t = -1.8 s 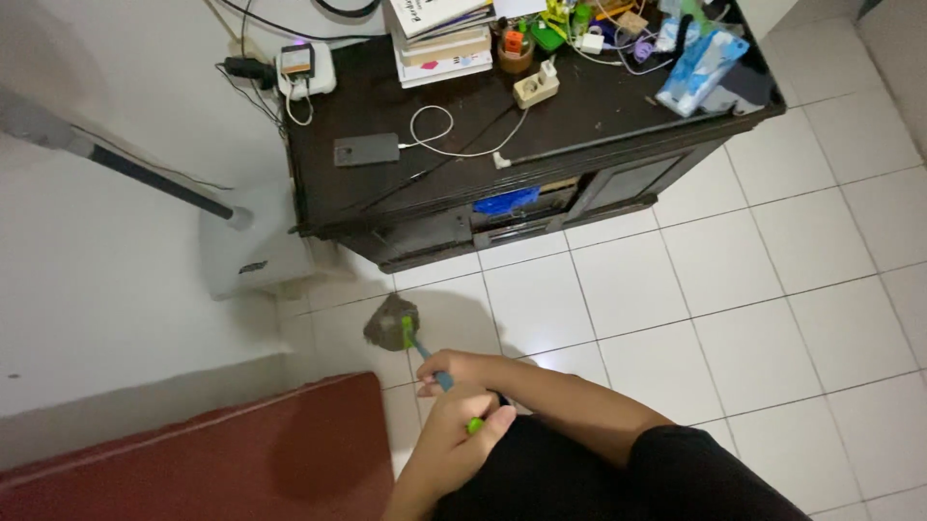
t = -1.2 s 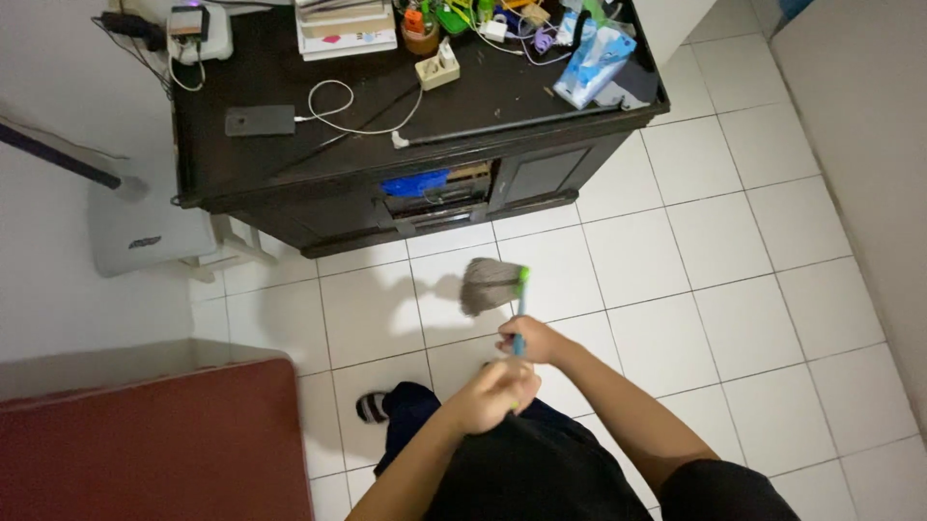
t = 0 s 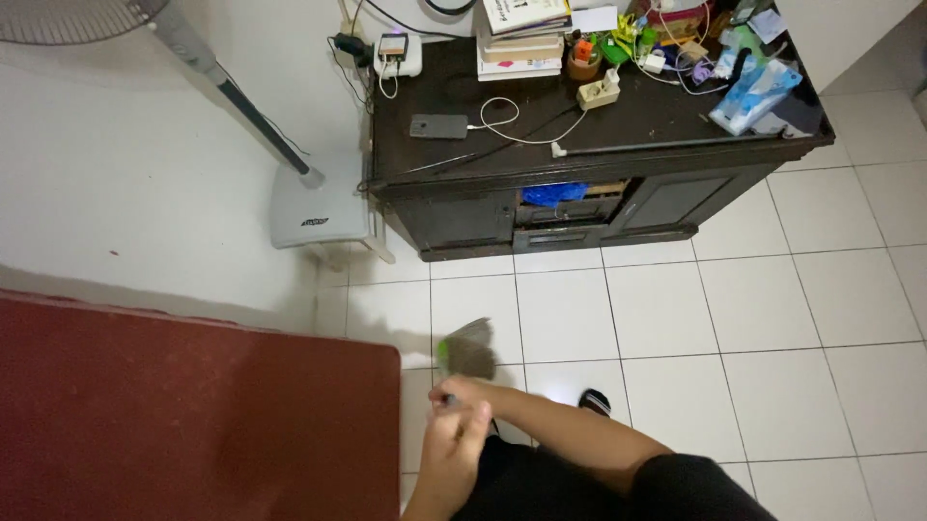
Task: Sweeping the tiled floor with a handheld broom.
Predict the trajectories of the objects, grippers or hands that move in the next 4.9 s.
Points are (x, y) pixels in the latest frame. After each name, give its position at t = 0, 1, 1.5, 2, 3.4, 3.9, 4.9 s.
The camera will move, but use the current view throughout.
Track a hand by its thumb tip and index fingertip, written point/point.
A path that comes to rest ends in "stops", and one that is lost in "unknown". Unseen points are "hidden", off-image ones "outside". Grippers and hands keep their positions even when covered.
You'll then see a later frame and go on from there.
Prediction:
broom with blue handle and grey head: (446, 355) (720, 418) (825, 443) (606, 447) (836, 519) outside outside
left hand: (482, 407)/(476, 445) (764, 505)/outside (743, 472)/(723, 514) outside outside outside outside
right hand: (434, 413)/(433, 401) (666, 456)/(683, 458) (709, 453)/(715, 457) (550, 489)/(566, 481) outside outside outside

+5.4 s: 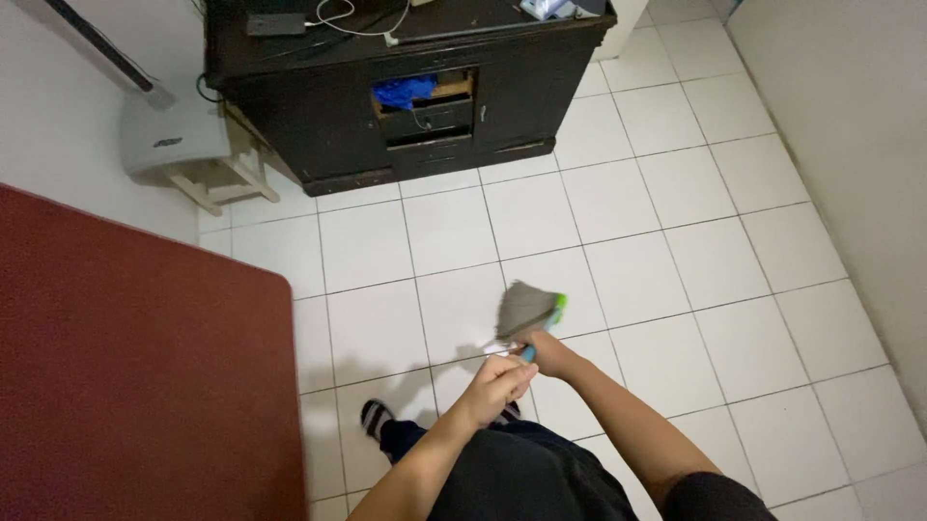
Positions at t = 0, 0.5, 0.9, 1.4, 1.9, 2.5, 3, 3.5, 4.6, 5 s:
broom with blue handle and grey head: (553, 313) (576, 320) (398, 362) (205, 447) (453, 390) (627, 374) (405, 387) (216, 411) (605, 291) (452, 297)
left hand: (532, 367)/(509, 394) (501, 367)/(480, 396) (366, 427)/(341, 465) (317, 482)/(313, 517) (500, 459)/(479, 493) (538, 406)/(520, 441) (346, 433)/(335, 476) (332, 442)/(311, 475) (515, 320)/(498, 344) (391, 317)/(372, 349)
right hand: (516, 359)/(518, 356) (511, 362)/(519, 362) (377, 426)/(392, 411) (253, 485)/(261, 472) (448, 425)/(467, 427) (539, 389)/(550, 392) (368, 424)/(374, 424) (269, 449)/(276, 433) (532, 328)/(540, 331) (409, 338)/(413, 335)

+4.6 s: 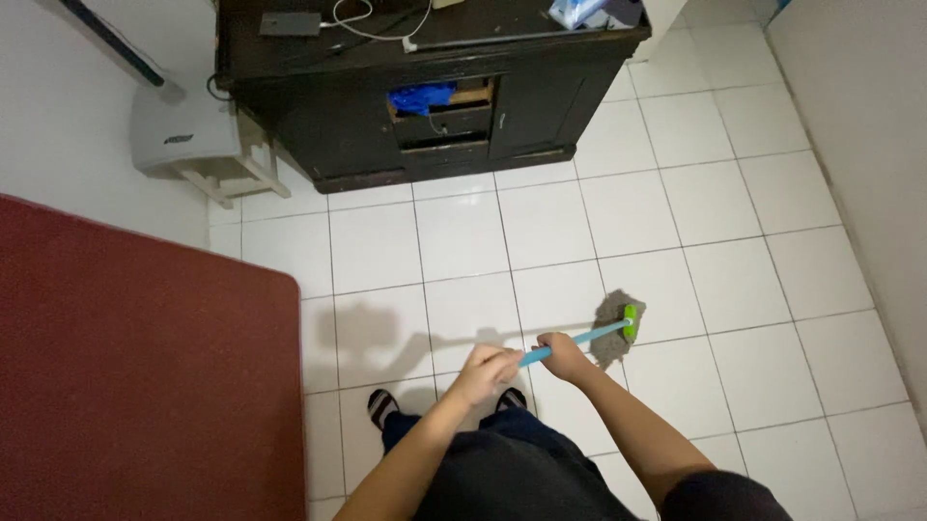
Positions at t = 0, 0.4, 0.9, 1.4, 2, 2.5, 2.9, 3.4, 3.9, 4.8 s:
broom with blue handle and grey head: (617, 326) (455, 321) (244, 332) (349, 297) (583, 268) (509, 258) (319, 255) (258, 248) (493, 222) (453, 219)
left hand: (520, 353)/(499, 378) (389, 344)/(367, 377) (288, 356)/(288, 376) (389, 352)/(378, 369) (504, 286)/(487, 307) (395, 276)/(383, 299) (275, 283)/(269, 313) (326, 269)/(314, 290) (461, 240)/(454, 260) (375, 235)/(368, 256)
right hand: (536, 352)/(544, 355) (407, 355)/(412, 352) (278, 370)/(284, 352) (364, 348)/(388, 344) (520, 303)/(527, 303) (433, 301)/(446, 304) (299, 313)/(312, 316) (282, 303)/(311, 298) (461, 270)/(460, 269) (404, 268)/(411, 269)

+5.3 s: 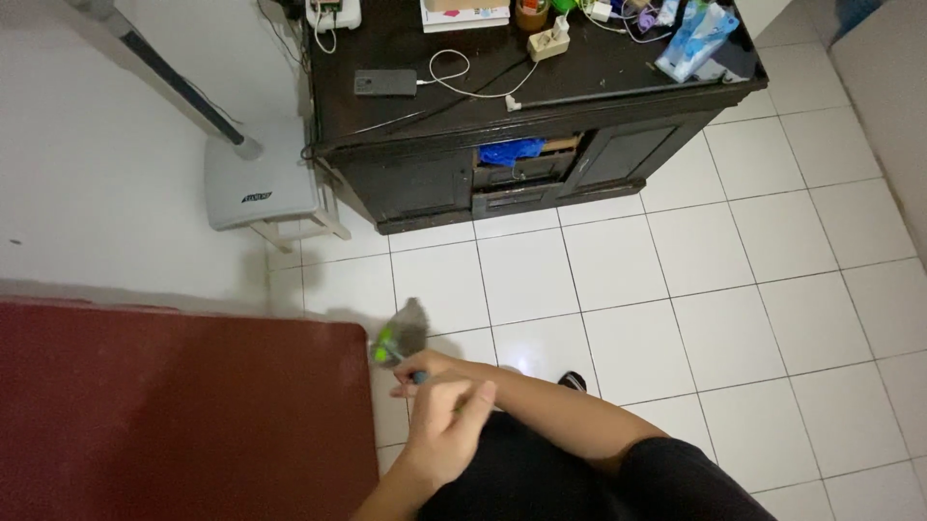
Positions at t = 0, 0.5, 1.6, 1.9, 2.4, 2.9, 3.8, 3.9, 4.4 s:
broom with blue handle and grey head: (390, 347) (514, 313) (613, 279) (466, 270) (389, 277) (588, 245) (589, 232) (535, 236) (341, 232)
left hand: (490, 387)/(481, 421) (619, 368)/(612, 364) (571, 294)/(554, 323) (516, 294)/(498, 324) (537, 301)/(510, 328) (682, 281)/(647, 305) (548, 250)/(533, 279) (512, 255)/(489, 285) (411, 231)/(400, 267)
right hand: (396, 397)/(409, 395) (515, 363)/(532, 362) (546, 317)/(548, 310) (445, 326)/(463, 327) (419, 328)/(421, 315) (571, 297)/(582, 304) (527, 285)/(527, 276) (491, 295)/(500, 287) (352, 290)/(354, 284)

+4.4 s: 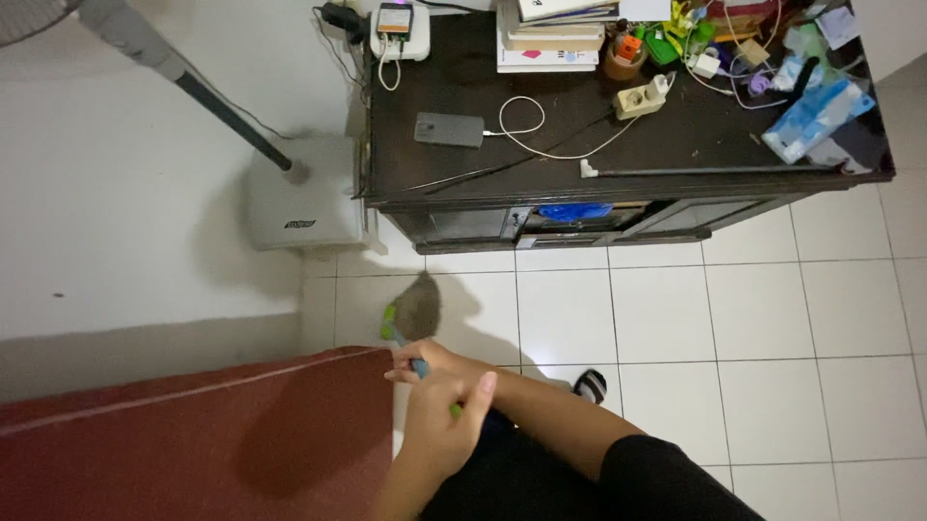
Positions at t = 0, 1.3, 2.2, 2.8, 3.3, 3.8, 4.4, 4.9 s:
broom with blue handle and grey head: (397, 329) (843, 285) (459, 327) (550, 347) (810, 380) (773, 385) (508, 450) (492, 510)
left hand: (488, 379)/(467, 411) (759, 335)/(738, 356) (523, 418)/(510, 446) (702, 464)/(655, 474) (823, 447)/(790, 476) (695, 451)/(669, 481) outside outside
right hand: (398, 377)/(400, 367) (716, 322)/(732, 331) (431, 390)/(458, 381) (544, 398)/(552, 396) (717, 402)/(720, 401) (656, 410)/(662, 411) (467, 488)/(490, 490) (505, 507)/(509, 488)

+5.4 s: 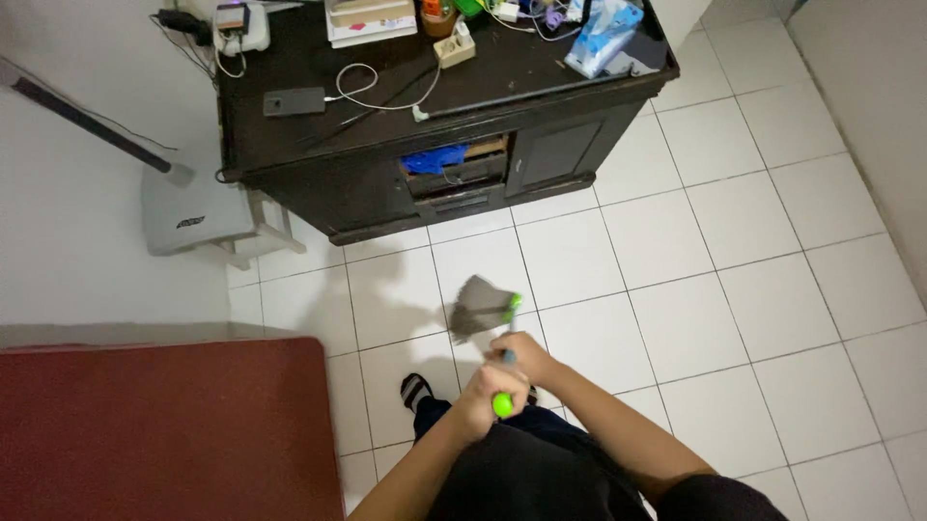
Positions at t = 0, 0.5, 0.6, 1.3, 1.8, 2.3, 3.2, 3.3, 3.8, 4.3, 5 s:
broom with blue handle and grey head: (510, 313) (631, 309) (620, 313) (331, 394) (333, 432) (576, 394) (509, 453) (454, 472) outside (518, 510) (673, 500)
left hand: (513, 391)/(505, 413) (472, 337)/(504, 387) (447, 357)/(484, 396) (379, 492)/(335, 510) outside outside outside outside outside outside outside
right hand: (487, 356)/(490, 362) (544, 339)/(552, 345) (527, 354)/(533, 355) (341, 414)/(341, 418) (355, 467)/(384, 462) (549, 437)/(564, 440) (449, 480)/(461, 481) (416, 496)/(428, 497) outside outside (577, 505)/(590, 506)

